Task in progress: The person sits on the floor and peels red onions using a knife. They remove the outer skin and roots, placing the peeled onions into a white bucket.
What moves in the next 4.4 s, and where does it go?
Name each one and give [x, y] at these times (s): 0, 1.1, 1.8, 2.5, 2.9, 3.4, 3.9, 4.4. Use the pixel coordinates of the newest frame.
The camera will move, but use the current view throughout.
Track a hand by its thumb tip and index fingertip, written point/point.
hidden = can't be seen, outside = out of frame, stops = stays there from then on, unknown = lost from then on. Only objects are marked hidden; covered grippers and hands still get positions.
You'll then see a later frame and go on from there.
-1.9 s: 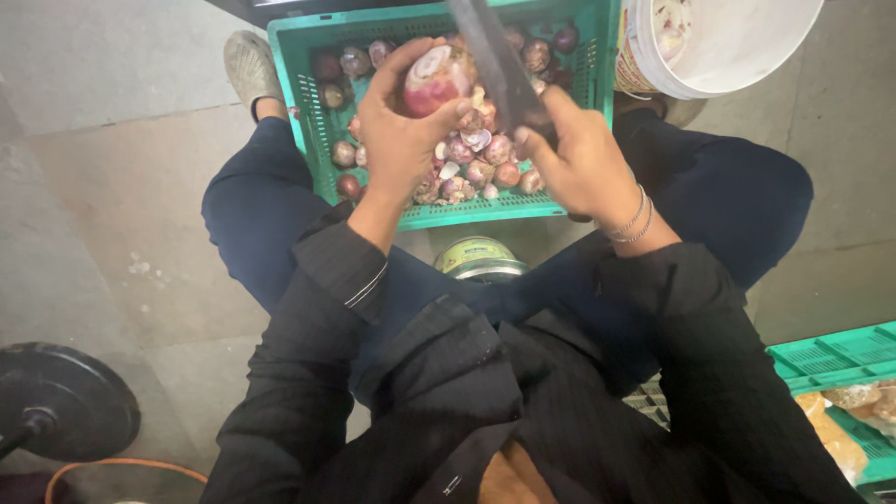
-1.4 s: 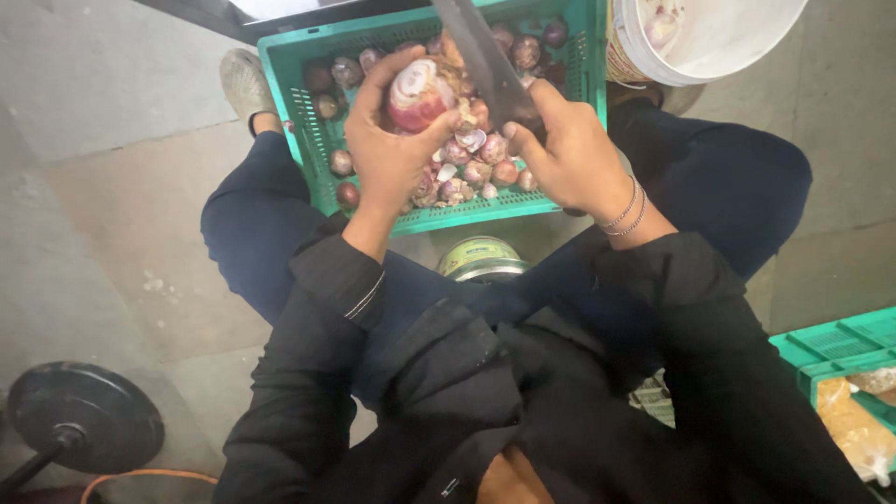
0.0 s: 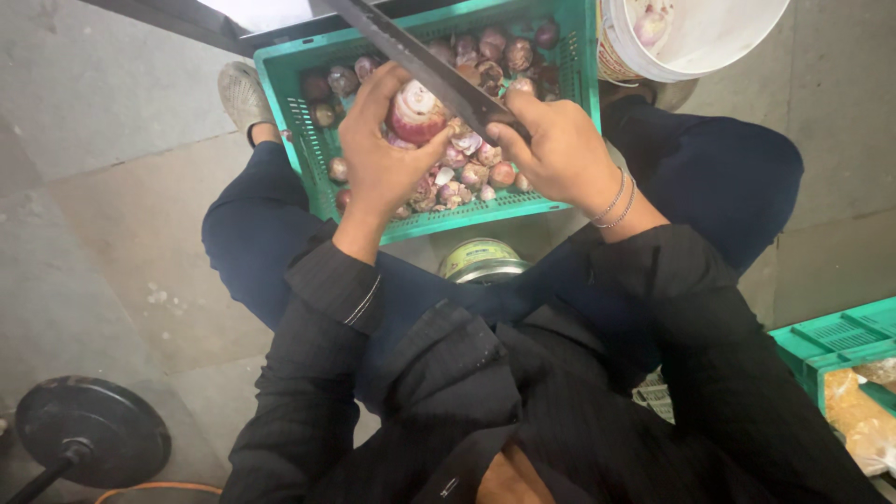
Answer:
large dark-bladed knife: [431, 70] [454, 63] [517, 69] [558, 50] [519, 56] [562, 39] [561, 44] [582, 42]
round red onion with trimmed end: [417, 112] [415, 109] [435, 118] [440, 123] [438, 115] [445, 120] [419, 114] [412, 104]
left hand: [443, 130]/[411, 72] [443, 128]/[408, 69] [464, 142]/[429, 78] [459, 144]/[443, 85] [456, 131]/[436, 81] [433, 133]/[443, 86] [418, 124]/[423, 87] [382, 108]/[422, 72]
right hand: [490, 134]/[508, 121] [491, 123]/[510, 113] [483, 123]/[500, 86] [514, 93]/[544, 46] [481, 126]/[510, 86] [516, 90]/[552, 47] [515, 95]/[555, 34] [521, 91]/[565, 41]

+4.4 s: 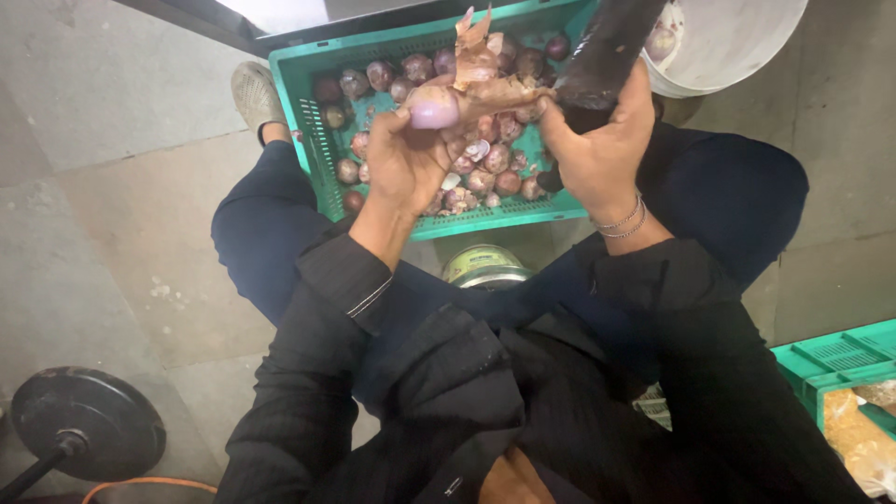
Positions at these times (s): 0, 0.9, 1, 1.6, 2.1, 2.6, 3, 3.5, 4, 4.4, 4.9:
large dark-bladed knife: [605, 59] [614, 62] [618, 62] [654, 72] [743, 60] [486, 71] [498, 67] [512, 64] [548, 72] [544, 73] [571, 58]
round red onion with trimmed end: [433, 108] [409, 91] [410, 93] [398, 90] [385, 87] [433, 91] [436, 98] [437, 105] [468, 116] [463, 119] [434, 108]
left hand: [404, 109]/[445, 78] [395, 99]/[418, 81] [393, 101]/[423, 87] [360, 91]/[413, 77] [344, 85]/[403, 69] [437, 125]/[418, 54] [443, 138]/[424, 67] [447, 145]/[423, 76] [485, 152]/[453, 76] [483, 147]/[450, 76] [438, 110]/[437, 75]
right hand: [542, 102]/[589, 56] [531, 119]/[580, 76] [532, 120]/[579, 86] [557, 127]/[609, 97] [634, 106]/[720, 34] [514, 147]/[522, 127] [518, 133]/[529, 114] [514, 123]/[531, 105] [505, 129]/[533, 86] [509, 122]/[537, 83] [530, 104]/[561, 61]

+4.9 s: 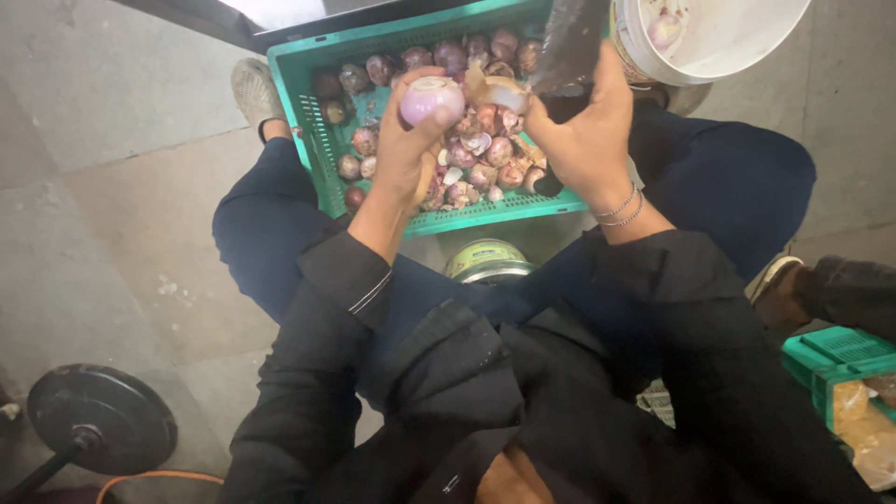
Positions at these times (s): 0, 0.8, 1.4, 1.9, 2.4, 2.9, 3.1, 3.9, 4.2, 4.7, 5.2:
large dark-bladed knife: [570, 49] [463, 78] [456, 78] [468, 87] [447, 89] [476, 83] [462, 87] [455, 84] [423, 94] [436, 93] [457, 89]
round red onion with trimmed end: [431, 104] [434, 99] [422, 106] [415, 128] [422, 145] [432, 139] [441, 137] [437, 136] [429, 132] stops
left hand: [435, 106]/[434, 70] [418, 112]/[440, 51] [389, 90]/[430, 66] [378, 89]/[427, 96] [394, 81]/[444, 97] [398, 84]/[451, 112] [398, 90]/[448, 106] [384, 98]/[439, 104] [372, 104]/[429, 97] [379, 108]/[429, 96] [382, 114]/[423, 96]
right hand: [529, 98]/[560, 53] [494, 145]/[501, 108] [484, 150]/[490, 128] [483, 144]/[492, 124] [483, 151]/[481, 136] [488, 141]/[496, 123] [466, 169]/[484, 122] [459, 169]/[480, 134] [454, 165]/[473, 140] [454, 161]/[474, 141] [451, 164]/[471, 134]

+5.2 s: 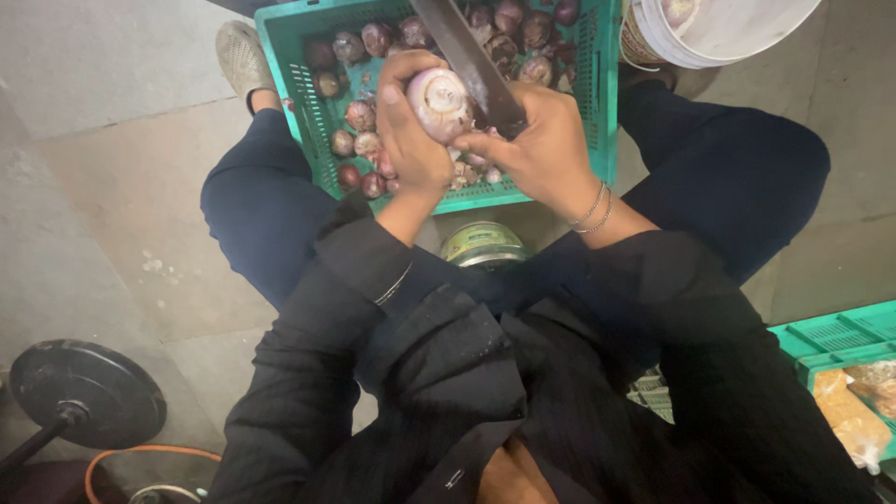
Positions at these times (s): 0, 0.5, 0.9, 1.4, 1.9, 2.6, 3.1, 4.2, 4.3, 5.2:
large dark-bladed knife: [469, 62] [474, 59] [458, 50] [436, 73] [456, 59] [413, 120] [402, 155] [454, 57] [451, 60] [479, 59]
round red onion with trimmed end: [441, 105] [446, 95] [437, 87] [438, 81] [444, 107] [446, 120] [436, 109] [438, 98] [437, 103] [426, 91]
left hand: [386, 86]/[432, 67] [398, 85]/[432, 64] [398, 91]/[419, 55] [401, 74]/[414, 44] [408, 76]/[446, 61] [397, 46]/[458, 90] [381, 42]/[439, 78] [364, 66]/[411, 67] [360, 68]/[409, 68] [364, 70]/[401, 60]
right hand: [459, 144]/[482, 112] [454, 137]/[487, 96] [453, 132]/[484, 89] [457, 130]/[478, 101] [460, 156]/[494, 86] [468, 160]/[486, 104] [473, 142]/[478, 114] [457, 144]/[494, 90] [454, 147]/[490, 92] [461, 124]/[480, 100]

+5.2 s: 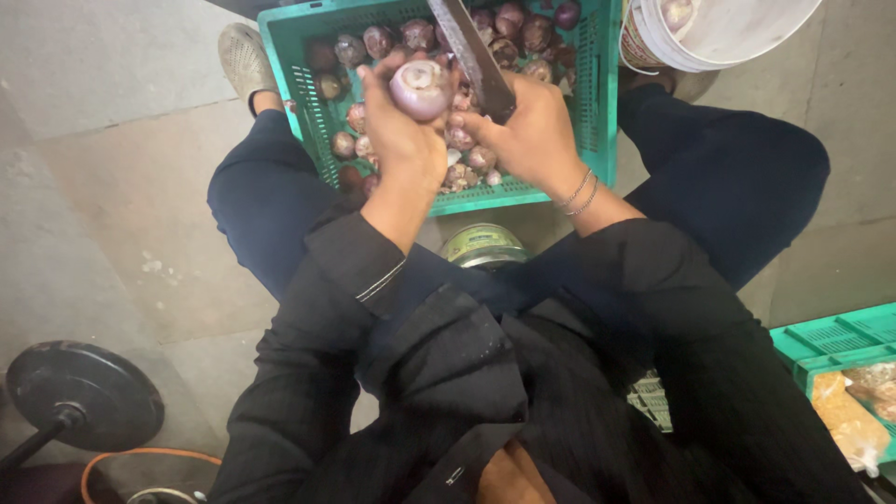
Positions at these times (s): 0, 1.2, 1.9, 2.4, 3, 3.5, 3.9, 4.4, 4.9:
large dark-bladed knife: [473, 59] [539, 49] [521, 56] [490, 67] [535, 51] [556, 53] [530, 95] [465, 89] [562, 3]
round red onion with trimmed end: [421, 90] [650, 11] stops
left hand: [361, 72]/[398, 61] [464, 8]/[498, 2] [462, 94]/[459, 73] [482, 91]/[473, 88] [462, 88]/[462, 72] [458, 90]/[450, 77] [432, 154]/[428, 132] [459, 172]/[452, 169] [429, 117]/[468, 75]
right hand: [457, 122]/[475, 98] [553, 85]/[533, 71] [531, 79]/[511, 62] [518, 93]/[501, 88] [517, 101]/[528, 68] [517, 114]/[561, 32] [533, 157]/[547, 98] [500, 176]/[507, 120] [506, 136]/[525, 67]

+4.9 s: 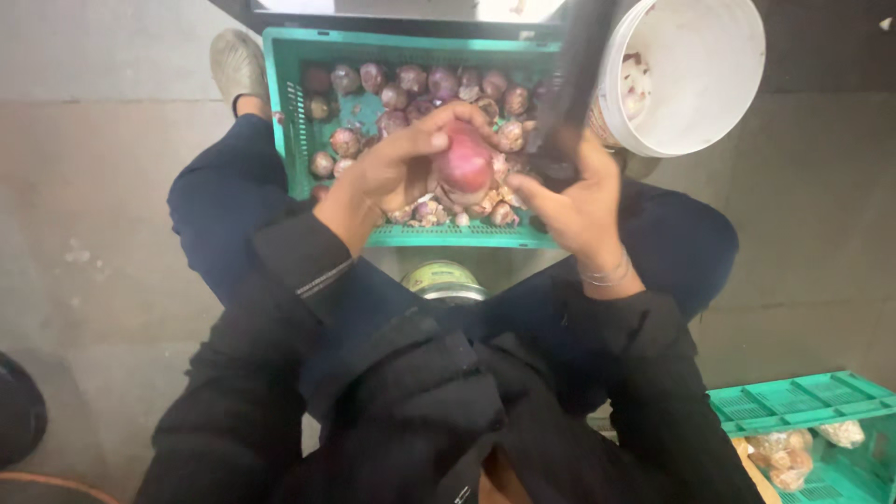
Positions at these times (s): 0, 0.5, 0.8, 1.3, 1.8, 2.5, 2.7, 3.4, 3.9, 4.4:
large dark-bladed knife: [574, 84] [515, 91] [517, 90] [564, 92] [520, 102] [583, 98] [596, 99] [549, 112] [555, 119] [558, 115]
elongated red onion with loose skin: [466, 161] [461, 146] [480, 161] [482, 176] [480, 165] [471, 157] [471, 158] [463, 148] [438, 123] [484, 128]
left hand: [447, 148]/[483, 123] [448, 102]/[477, 106] [474, 122]/[499, 129] [480, 146]/[502, 142] [467, 128]/[489, 131] [464, 140]/[477, 117] [456, 141]/[482, 125] [450, 125]/[471, 108] [435, 103]/[440, 85] [457, 143]/[489, 98]
right hand: [508, 181]/[534, 127] [470, 183]/[496, 133] [478, 183]/[501, 126] [523, 147]/[539, 125] [489, 177]/[517, 132] [545, 153]/[562, 114] [542, 153]/[558, 125] [493, 177]/[524, 129] [500, 189]/[521, 154] [487, 188]/[536, 126]

